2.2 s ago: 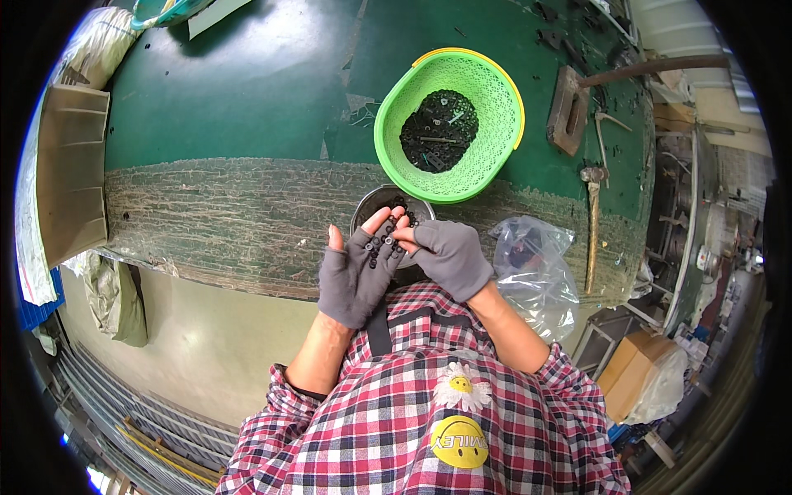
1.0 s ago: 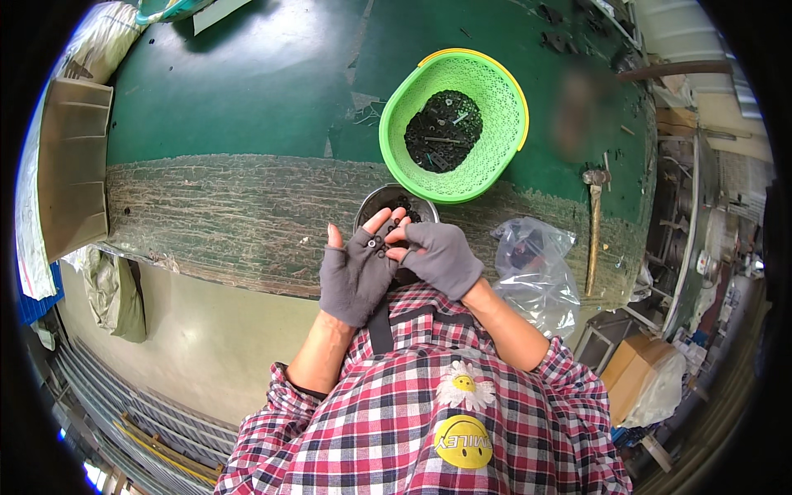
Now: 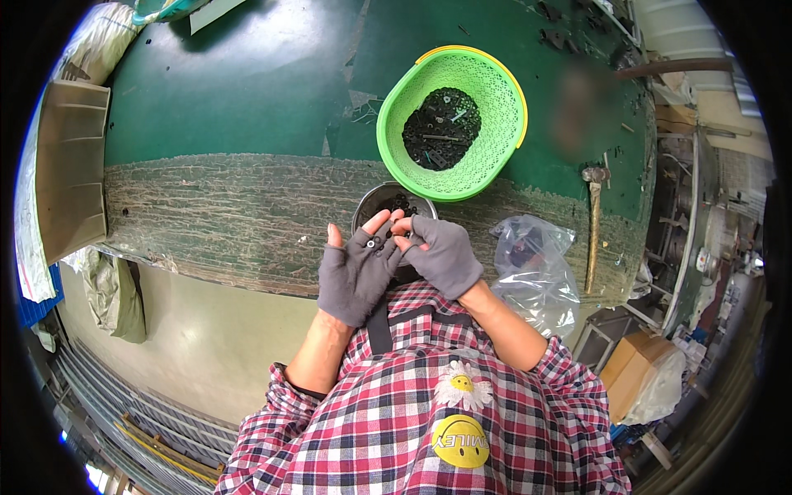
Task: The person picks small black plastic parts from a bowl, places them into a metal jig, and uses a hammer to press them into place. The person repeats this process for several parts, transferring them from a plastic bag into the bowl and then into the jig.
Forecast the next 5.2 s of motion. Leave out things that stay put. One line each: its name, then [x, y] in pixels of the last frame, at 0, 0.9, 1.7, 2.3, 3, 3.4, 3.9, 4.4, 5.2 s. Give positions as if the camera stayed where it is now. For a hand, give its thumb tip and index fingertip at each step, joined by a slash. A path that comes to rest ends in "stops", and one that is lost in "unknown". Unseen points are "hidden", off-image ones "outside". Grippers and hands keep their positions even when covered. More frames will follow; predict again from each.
clear plastic bag: [536, 272] [536, 272] [536, 272] [535, 262] [568, 260] [561, 270] [552, 278] stops
handful of small black parts: [377, 241] [381, 235] hidden hidden hidden hidden [535, 324] [371, 273] [378, 264]
left hand: [327, 223]/[388, 210] [331, 221]/[382, 210] [396, 252]/[424, 259] [498, 286]/[492, 281] [585, 303]/[580, 303] [536, 265]/[531, 267] [476, 280]/[508, 280] [351, 241]/[381, 229] [337, 241]/[385, 231]
right hand: [398, 240]/[397, 234] [440, 246]/[436, 241] [412, 309]/[405, 297] [521, 240]/[524, 227] [512, 229]/[516, 216] [538, 245]/[528, 240] [550, 305]/[541, 312] [388, 273]/[370, 266] [401, 246]/[395, 238]

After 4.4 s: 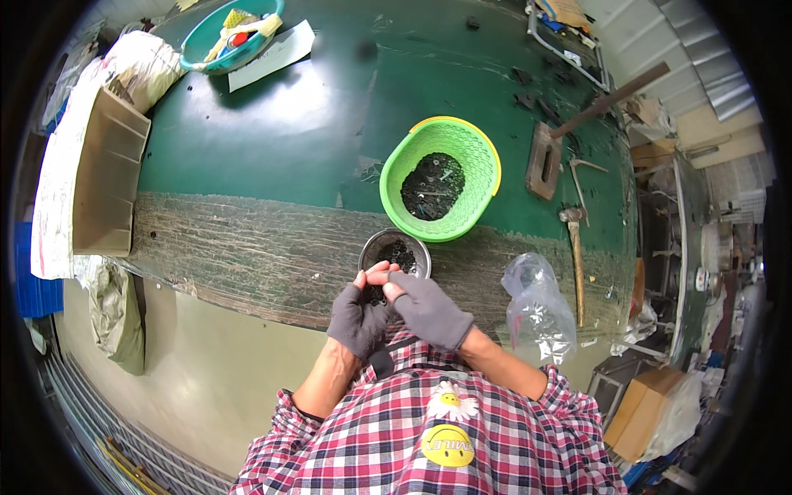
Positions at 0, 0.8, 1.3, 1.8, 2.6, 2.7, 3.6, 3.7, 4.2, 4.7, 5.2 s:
left hand: [359, 272]/[383, 264] [347, 272]/[387, 266] [334, 272]/[378, 266] stops
right hand: [387, 286]/[373, 284] [400, 277]/[395, 270] [406, 267]/[404, 259] [398, 275]/[391, 269] [405, 272]/[403, 264] [400, 279]/[396, 268] [395, 286]/[386, 274] [399, 281]/[393, 271] [394, 282]/[387, 272] [389, 290]/[380, 276] [395, 293]/[394, 280]

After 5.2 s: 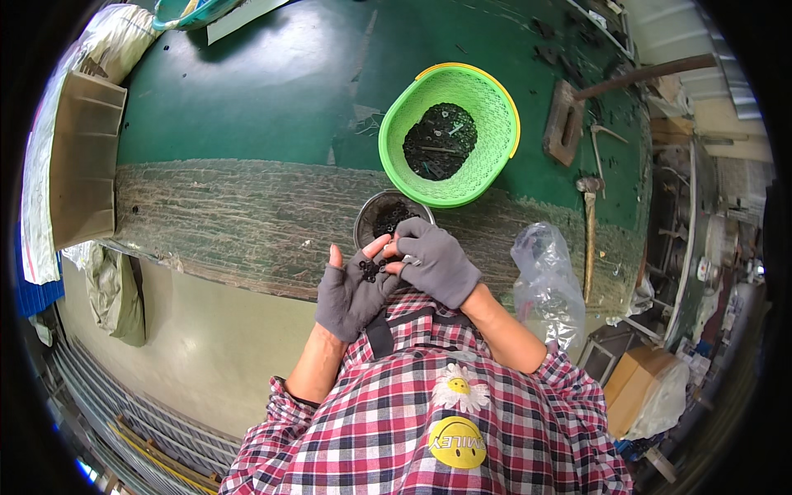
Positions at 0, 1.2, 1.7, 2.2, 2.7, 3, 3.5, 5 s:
handful of small black parts: [372, 269] [379, 266] [381, 261] [383, 257] [387, 260] [381, 266] [387, 258] [386, 260]
right hand: [393, 268]/[392, 254] [397, 252]/[388, 246] [410, 244]/[401, 241] [419, 247]/[412, 245] [414, 248]/[411, 243] [401, 261]/[398, 256] [427, 266]/[424, 261] [400, 264]/[400, 258]

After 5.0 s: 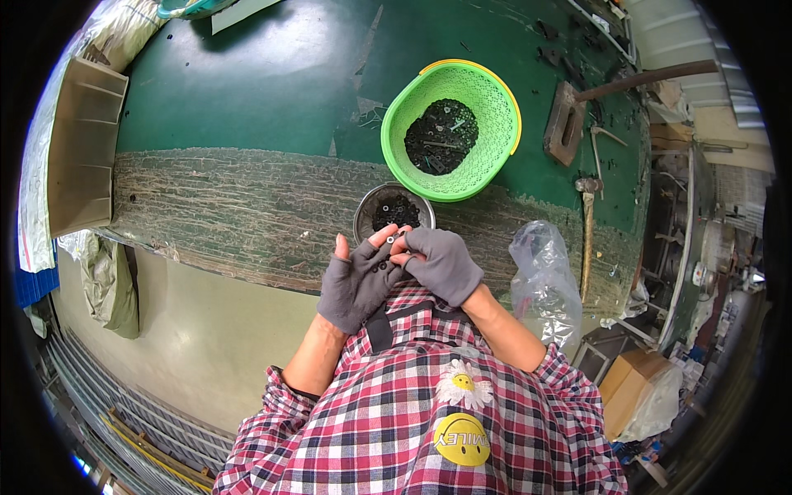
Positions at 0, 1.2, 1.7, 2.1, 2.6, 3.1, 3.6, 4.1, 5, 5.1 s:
clear plastic bag: [546, 282] [546, 282] [546, 282] [546, 282] [546, 282] [547, 275] [544, 271] [559, 262] [542, 268] [542, 268]
handful of small black parts: [386, 252] [385, 253] hidden hidden hidden hidden hidden hidden [408, 264] [404, 262]
left hand: [336, 232]/[397, 225] [332, 230]/[392, 221] [355, 213]/[389, 211] [352, 224]/[384, 219] [419, 261]/[429, 264] [533, 287]/[527, 288] [554, 349]/[553, 352] [573, 245]/[569, 254] [380, 219]/[415, 223] [380, 219]/[412, 223]
right hand: [400, 257]/[400, 251] [398, 258]/[398, 254] [423, 237]/[420, 231] [441, 226]/[427, 227] [459, 325]/[450, 311] [519, 240]/[528, 232] [517, 270]/[523, 257] [543, 255]/[539, 255] [411, 247]/[394, 242] [402, 259]/[394, 244]

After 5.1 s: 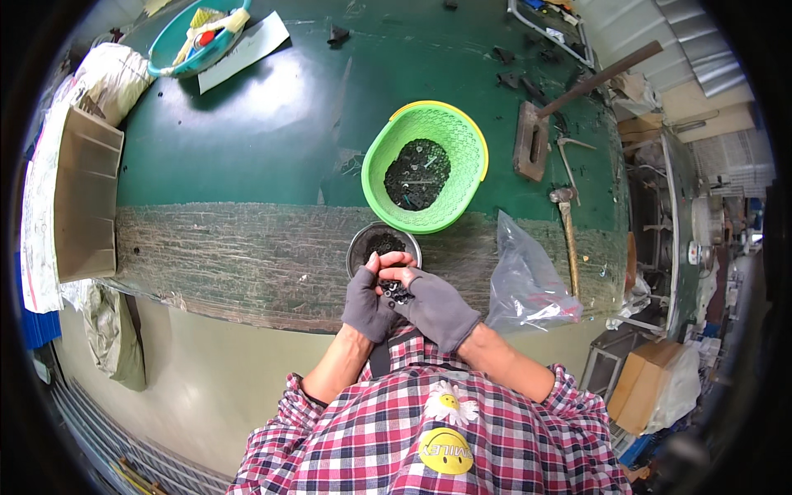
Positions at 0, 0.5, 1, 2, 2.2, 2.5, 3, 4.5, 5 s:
handful of small black parts: [394, 291] [383, 276] [355, 285] [364, 280] [363, 281] [368, 276] hidden [370, 279] [363, 290]
left hand: [367, 255]/[396, 255] [362, 255]/[390, 246] [331, 267]/[360, 252] [332, 260]/[373, 249] stops
right hand: [390, 287]/[381, 275] [413, 284]/[397, 279] [418, 241]/[385, 249] [369, 281]/[361, 261] [382, 269]/[376, 258] [398, 256]/[389, 249] [405, 256]/[391, 248] [392, 266]/[391, 254] [373, 281]/[367, 272]

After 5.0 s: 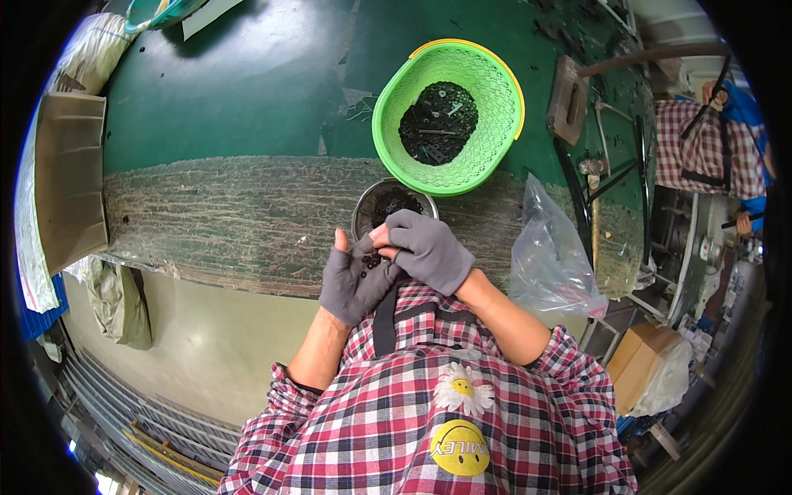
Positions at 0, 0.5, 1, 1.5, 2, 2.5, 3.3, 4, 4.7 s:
handful of small black parts: [371, 260] [383, 247] [370, 258] [375, 257] [375, 258] [380, 245] [379, 242] [387, 243] [388, 239]
left hand: [336, 228]/[392, 222] [332, 227]/[394, 221] [335, 228]/[394, 222] [334, 227]/[396, 221] [332, 226]/[394, 220] [333, 227]/[391, 220] [346, 228]/[386, 219] [349, 226]/[391, 218] [380, 241]/[393, 222]
right hand: [383, 252]/[378, 242] [413, 233]/[406, 220] [383, 256]/[380, 242] [397, 250]/[395, 238] [401, 251]/[398, 240] [414, 230]/[411, 223] [423, 225]/[424, 219] [417, 227]/[415, 220] [403, 243]/[404, 236]

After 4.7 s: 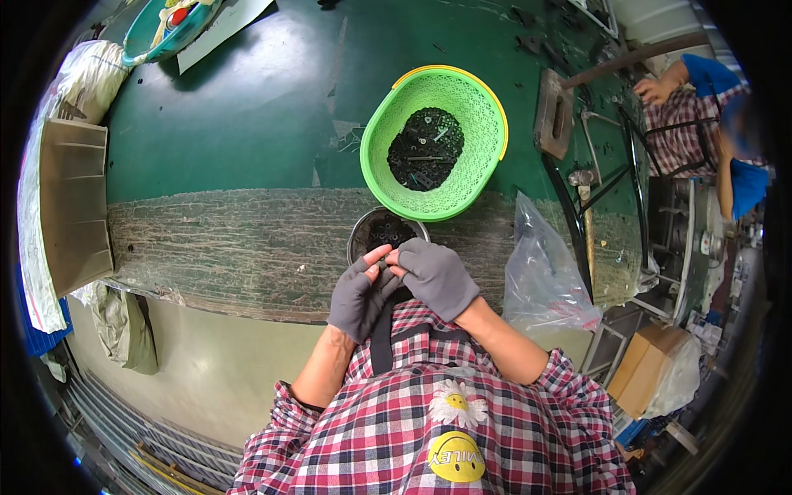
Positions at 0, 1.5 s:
handful of small black parts: [382, 265] [378, 290]
left hand: [374, 267]/[386, 248] [336, 256]/[395, 244]
right hand: [396, 269]/[397, 261] [399, 287]/[399, 281]

